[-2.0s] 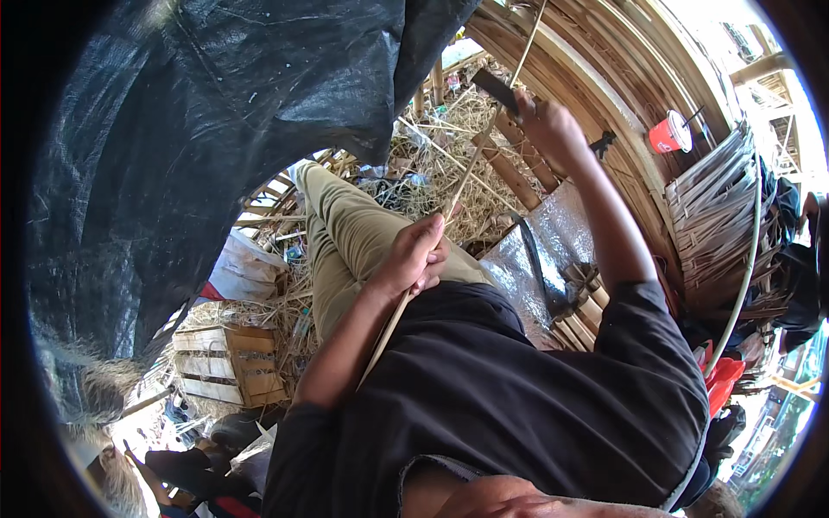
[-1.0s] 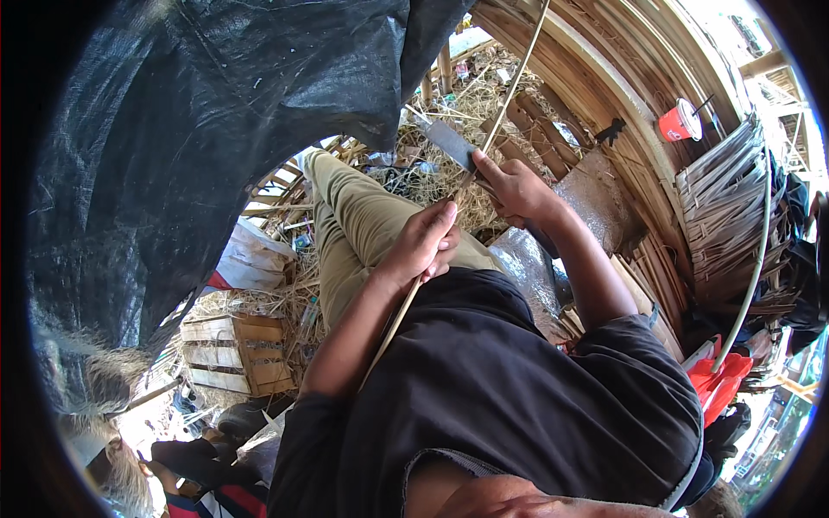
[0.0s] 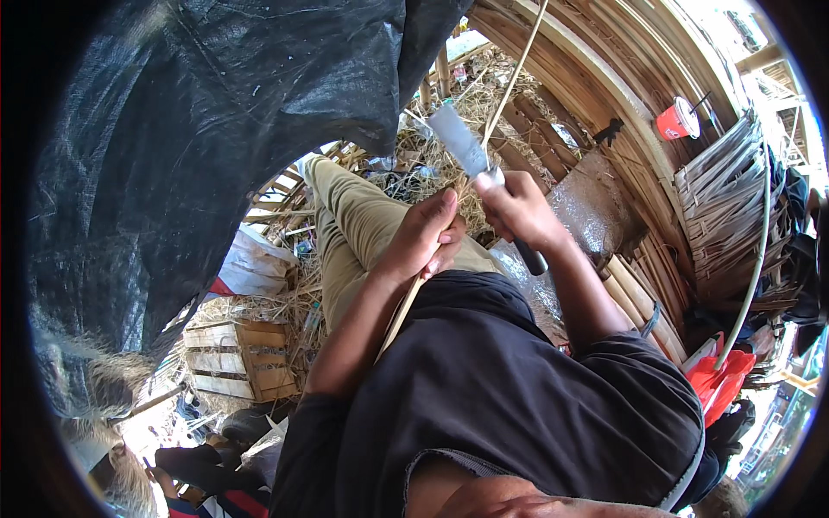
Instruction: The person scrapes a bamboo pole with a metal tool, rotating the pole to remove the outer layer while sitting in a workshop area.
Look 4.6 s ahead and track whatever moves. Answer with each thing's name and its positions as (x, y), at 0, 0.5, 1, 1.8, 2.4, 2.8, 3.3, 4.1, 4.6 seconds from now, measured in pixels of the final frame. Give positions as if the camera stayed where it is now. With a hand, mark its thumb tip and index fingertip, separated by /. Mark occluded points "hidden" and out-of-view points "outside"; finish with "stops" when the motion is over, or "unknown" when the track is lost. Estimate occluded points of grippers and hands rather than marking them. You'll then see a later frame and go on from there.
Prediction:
long thin bamboo strip: (462, 189) (455, 192) (446, 188) (458, 183) (451, 180) (456, 180) (456, 184) stops
broad-bladed metal knife: (490, 184) (472, 201) (537, 169) (522, 68) (528, 96) (541, 83) (549, 83) (520, 116) (520, 123)
left hand: (450, 194)/(458, 219) (444, 192)/(459, 218) (433, 188)/(457, 183) (444, 195)/(463, 189) (438, 188)/(461, 181) (445, 189)/(463, 182) (446, 195)/(463, 187) (443, 198)/(460, 192) (446, 202)/(464, 200)
right hand: (479, 171)/(491, 207) (471, 179)/(488, 235) (564, 137)/(537, 168) (510, 68)/(530, 94) (513, 88)/(533, 109) (520, 89)/(537, 112) (522, 96)/(541, 112) (511, 125)/(527, 115) (510, 116)/(528, 135)

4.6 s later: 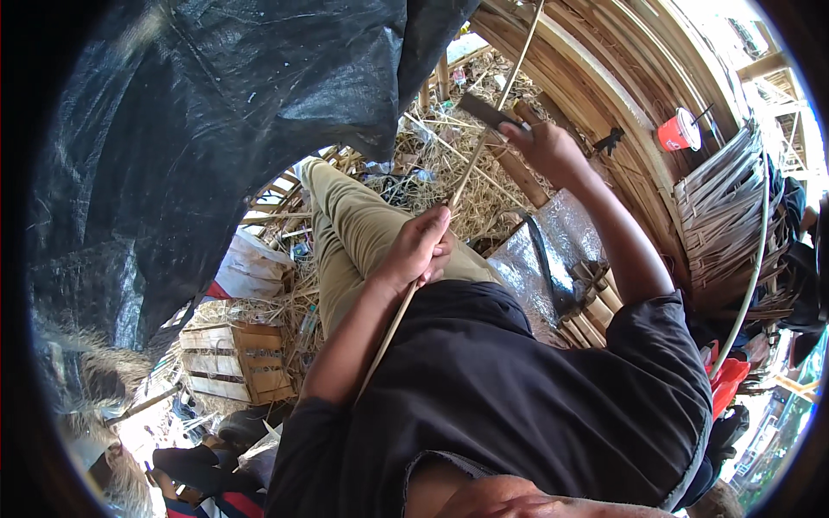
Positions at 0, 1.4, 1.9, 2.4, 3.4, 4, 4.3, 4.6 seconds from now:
broad-bladed metal knife: (519, 132) (541, 96) (542, 103) (526, 119) (528, 121) (536, 127) (511, 161) (536, 137)
left hand: (443, 213)/(462, 210) (458, 212)/(466, 203) (462, 217)/(465, 196) (462, 217)/(466, 195) (465, 223)/(468, 206) (469, 225)/(466, 231) (474, 220)/(463, 241) (473, 225)/(464, 241)
right hand: (510, 125)/(528, 144) (529, 84)/(551, 107) (528, 94)/(554, 125) (522, 108)/(542, 124) (526, 155)/(521, 121) (513, 134)/(530, 132) (498, 169)/(519, 177) (514, 144)/(531, 152)

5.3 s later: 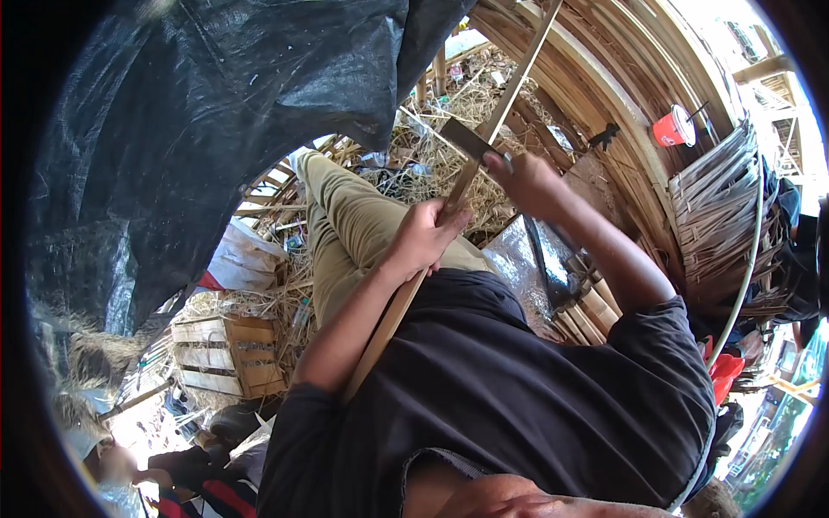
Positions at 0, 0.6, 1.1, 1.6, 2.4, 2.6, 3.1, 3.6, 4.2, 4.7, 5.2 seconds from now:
broad-bladed metal knife: (504, 163) (506, 161) (497, 193) (507, 179) (488, 184) (476, 186) (475, 203) (521, 177) (534, 67) (527, 64) (515, 81)
left hand: (469, 214)/(460, 229) (467, 213)/(458, 228) (461, 209)/(464, 217) (458, 202)/(475, 203) (443, 199)/(437, 229) (443, 200)/(438, 228) (441, 199)/(438, 227) (429, 195)/(455, 199) (432, 196)/(454, 196) (435, 198)/(454, 198) (433, 196)/(454, 191)
right hand: (493, 154)/(518, 172) (481, 157)/(508, 181) (488, 165)/(505, 216) (498, 152)/(508, 207) (480, 170)/(488, 200) (465, 168)/(487, 207) (466, 172)/(486, 221) (534, 138)/(517, 176) (518, 59)/(535, 78) (511, 60)/(527, 81) (497, 77)/(517, 104)

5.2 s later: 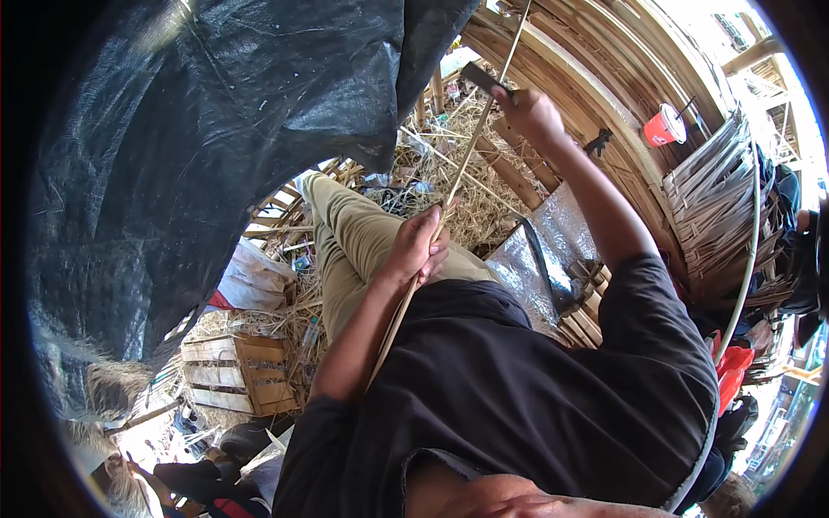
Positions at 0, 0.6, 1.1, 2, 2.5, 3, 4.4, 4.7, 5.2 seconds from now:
long thin bamboo strip: (449, 199) (449, 196) (448, 198) (445, 200) (440, 203) (443, 201) (428, 202) (424, 196) (417, 197)
broad-bladed metal knife: (509, 96) (503, 123) (520, 118) (487, 150) (505, 146) (474, 185) (461, 178) (460, 187) (518, 139)
left hand: (437, 211)/(457, 206) (435, 208)/(457, 201) (436, 208)/(457, 201) (434, 210)/(449, 218) (432, 211)/(441, 226) (433, 210)/(442, 223) (431, 212)/(434, 199) (423, 208)/(432, 196) (407, 201)/(430, 197)
right hand: (491, 93)/(513, 118) (493, 120)/(507, 140) (494, 124)/(515, 143) (479, 146)/(497, 168) (499, 138)/(509, 165) (467, 166)/(487, 190) (433, 181)/(475, 194) (442, 166)/(469, 203) (510, 99)/(504, 152)

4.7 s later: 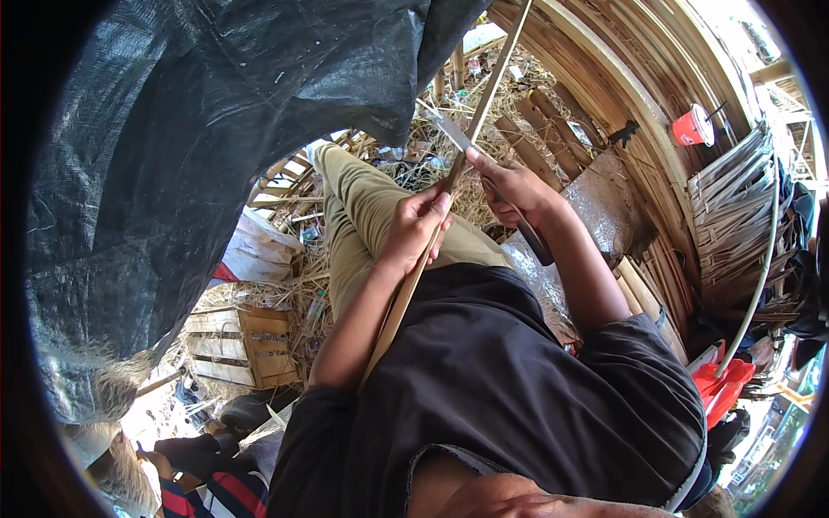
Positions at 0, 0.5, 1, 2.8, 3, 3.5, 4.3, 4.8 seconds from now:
long thin bamboo strip: (449, 184) (441, 183) (440, 181) (405, 282) (410, 276) (440, 237) (444, 224) (440, 227)
broad-bladed metal knife: (488, 177) (557, 137) (543, 153) (499, 166) (481, 184) (516, 197) (497, 190) (516, 153)
left hand: (448, 197)/(457, 184) (431, 188)/(454, 184) (430, 191)/(449, 195) (411, 284)/(407, 281) (417, 253)/(406, 248) (459, 222)/(449, 243) (453, 218)/(445, 228) (452, 222)/(441, 239)
right hand: (471, 154)/(495, 195) (553, 94)/(539, 148) (526, 144)/(531, 151) (474, 166)/(481, 155) (459, 188)/(462, 184) (507, 204)/(507, 185) (494, 189)/(496, 187) (514, 149)/(522, 154)

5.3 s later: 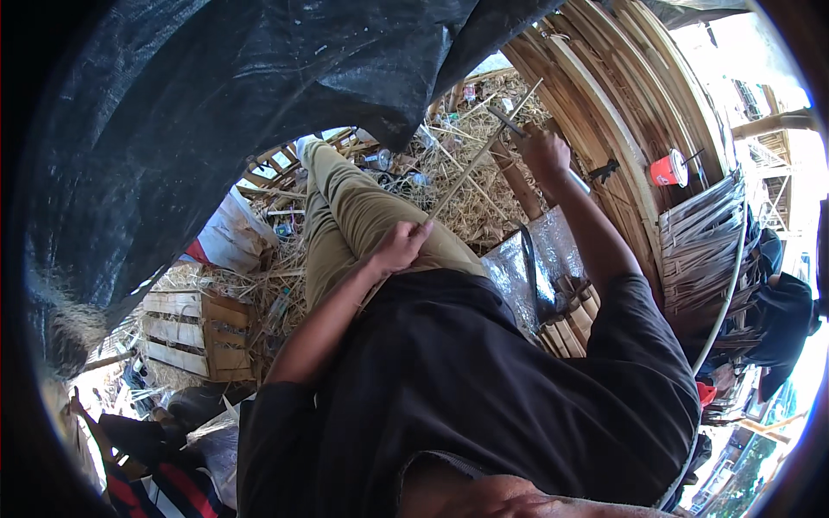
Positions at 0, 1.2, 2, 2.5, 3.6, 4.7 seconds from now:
long thin bamboo strip: (420, 229) (415, 231) (410, 242) (410, 238) (403, 235) (413, 238)
broad-bladed metal knife: (531, 140) (533, 132) (527, 136) (501, 132) (471, 175) (497, 158)
left hand: (429, 224)/(416, 246) (424, 225)/(414, 244) (409, 229)/(407, 253) (410, 224)/(406, 249) (409, 222)/(407, 247) (418, 228)/(412, 248)
right hand: (521, 146)/(524, 146) (520, 147)/(532, 141) (514, 128)/(526, 130) (483, 129)/(500, 152) (465, 167)/(479, 172) (482, 159)/(494, 178)

